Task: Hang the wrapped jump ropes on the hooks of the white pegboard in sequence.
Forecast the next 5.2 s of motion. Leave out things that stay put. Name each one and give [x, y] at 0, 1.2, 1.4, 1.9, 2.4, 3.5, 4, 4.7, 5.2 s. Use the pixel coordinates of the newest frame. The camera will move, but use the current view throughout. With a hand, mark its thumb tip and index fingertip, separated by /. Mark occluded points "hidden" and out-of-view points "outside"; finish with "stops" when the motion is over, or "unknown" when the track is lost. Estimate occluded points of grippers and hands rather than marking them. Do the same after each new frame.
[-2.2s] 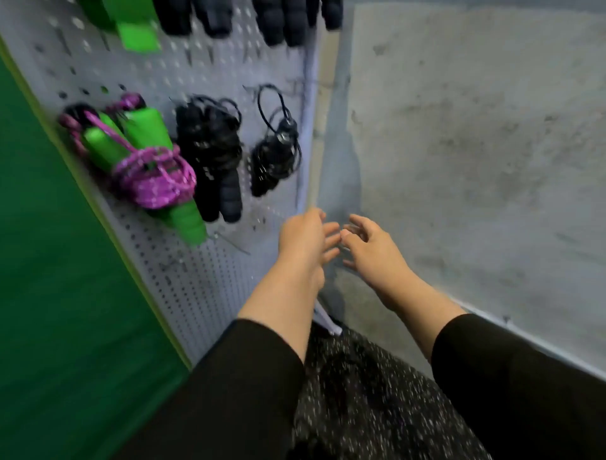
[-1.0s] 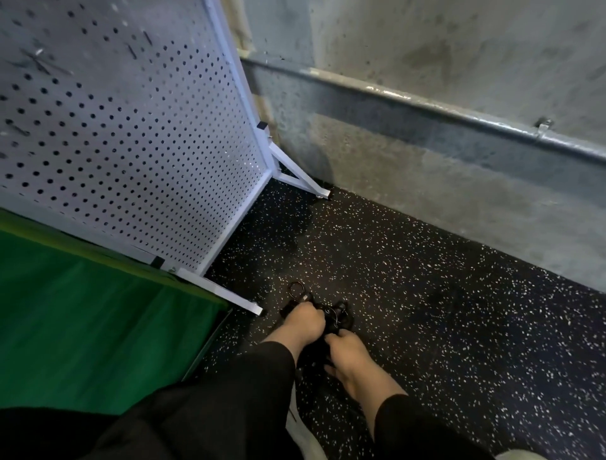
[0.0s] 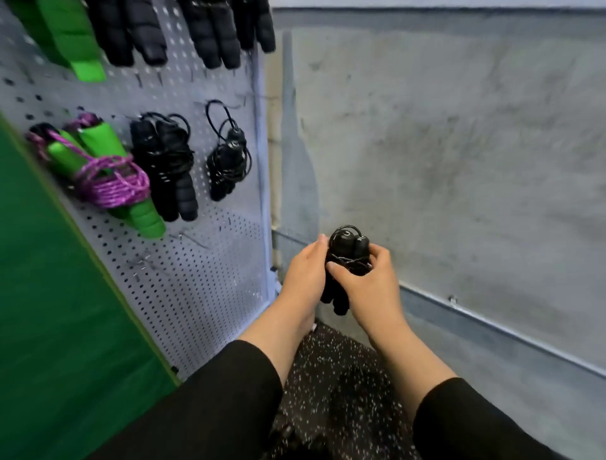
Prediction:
black wrapped jump rope: [346, 267] [285, 137] [274, 136] [259, 128] hidden hidden [260, 139] stops
black wrapped jump rope: hidden hidden hidden hidden outside [332, 448] [330, 343] [219, 300] [199, 302]
left hand: [324, 239]/[347, 251] [231, 173]/[252, 178] [222, 175]/[245, 181] [231, 180]/[252, 189] [300, 252]/[307, 272] [322, 446]/[311, 431] [314, 331]/[314, 330] [199, 306]/[213, 304] [184, 311]/[193, 302]
right hand: [329, 263]/[359, 244] [267, 126]/[288, 114] [254, 127]/[276, 115] [253, 126]/[284, 114] [341, 349]/[345, 351] [333, 452]/outside [319, 355]/[335, 335] [217, 317]/[234, 277] [209, 304]/[207, 282]

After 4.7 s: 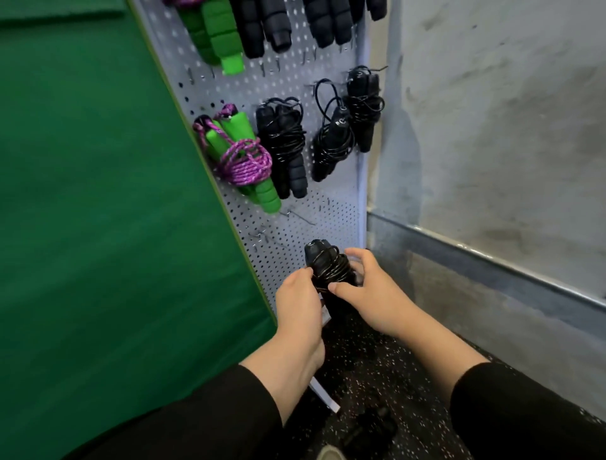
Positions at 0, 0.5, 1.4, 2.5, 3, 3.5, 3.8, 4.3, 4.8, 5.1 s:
black wrapped jump rope: [331, 270] [310, 272] [306, 275] [277, 267] stops
black wrapped jump rope: [369, 432] [369, 432] [369, 432] [369, 432] [369, 432] [382, 427] [395, 405] [369, 258] [346, 239] [335, 242]
left hand: [311, 276]/[323, 275] [296, 280]/[302, 273] [295, 288]/[300, 276] [309, 309]/[309, 308] [371, 365]/[370, 373] [380, 403]/[372, 412] [395, 387]/[389, 395] [368, 259]/[357, 249] [338, 246]/[337, 243] [328, 248]/[325, 242]
right hand: [327, 287]/[340, 252] [317, 275]/[313, 256] [316, 276]/[305, 258] [325, 280]/[332, 260] [404, 397]/[409, 396] [395, 431]/[393, 430] [395, 403]/[401, 400] [371, 261]/[373, 244] [350, 242]/[346, 218] [337, 247]/[334, 224]

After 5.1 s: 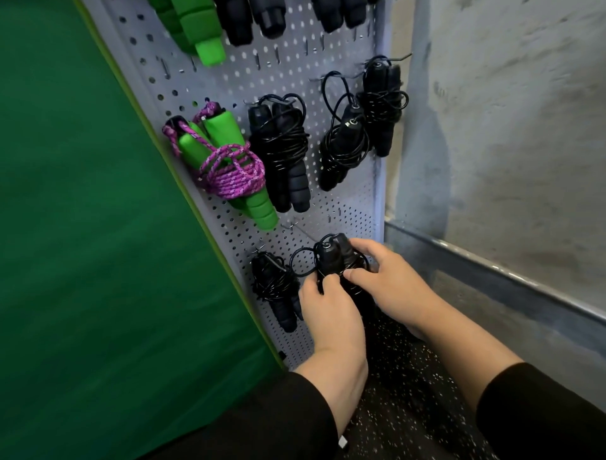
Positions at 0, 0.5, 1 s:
black wrapped jump rope: [342, 266] [332, 263] [314, 253]
left hand: [332, 274]/[331, 263] [326, 269]/[326, 260] [313, 267]/[295, 257]
right hand: [344, 272]/[342, 243] [335, 266]/[335, 236] [318, 261]/[321, 230]

